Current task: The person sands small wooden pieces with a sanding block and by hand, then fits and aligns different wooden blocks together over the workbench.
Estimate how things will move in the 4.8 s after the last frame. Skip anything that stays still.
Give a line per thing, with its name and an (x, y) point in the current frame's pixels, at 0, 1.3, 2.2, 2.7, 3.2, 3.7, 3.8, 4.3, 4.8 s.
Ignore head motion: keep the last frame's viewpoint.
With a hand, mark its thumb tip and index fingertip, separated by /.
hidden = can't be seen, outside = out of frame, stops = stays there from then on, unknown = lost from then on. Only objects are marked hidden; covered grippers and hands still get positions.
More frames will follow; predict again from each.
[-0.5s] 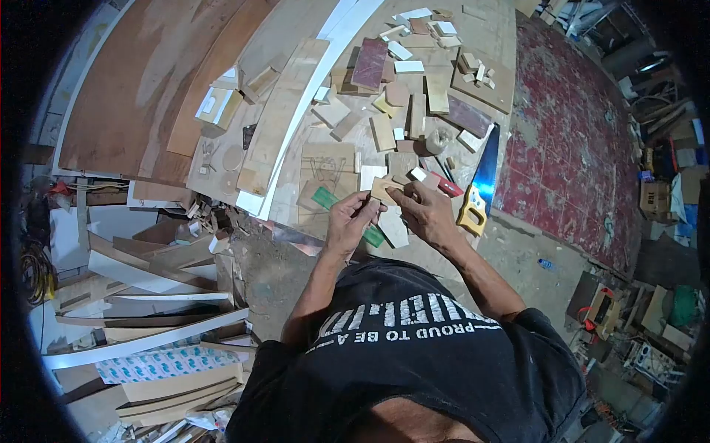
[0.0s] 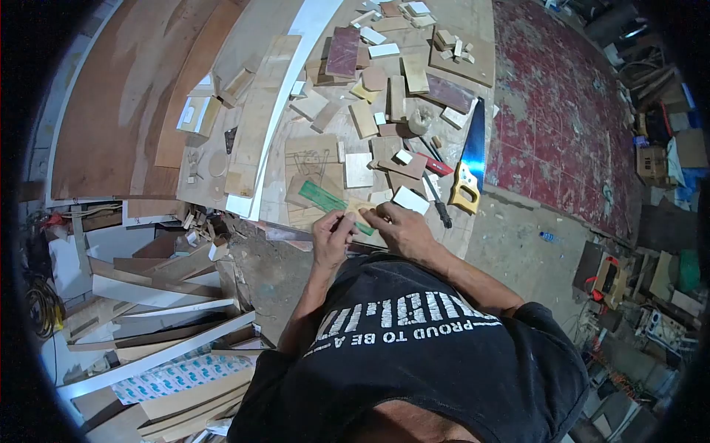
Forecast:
flat light wood piece with visible grain: (358, 212) (335, 217) (364, 195) (415, 182) (409, 190) (404, 187) (405, 186) (400, 187) (397, 189)
small brown wooden block: hidden hidden (448, 155) (446, 178) (427, 177) (426, 171) stops
left hand: (350, 214)/(355, 218) (320, 221)/(323, 224) (343, 201)/(348, 206) (396, 186)/(398, 190) (388, 194)/(393, 197) (384, 190)/(389, 195) (384, 189)/(389, 193) (379, 188)/(385, 194) (374, 190)/(382, 196)
right hand: (377, 235)/(364, 209) (397, 196)/(390, 184) (451, 162)/(451, 145) (453, 186)/(467, 164) (434, 180)/(432, 164) (431, 172)/(427, 149) (430, 173)/(427, 148) (424, 186)/(424, 153) (424, 184)/(426, 155)

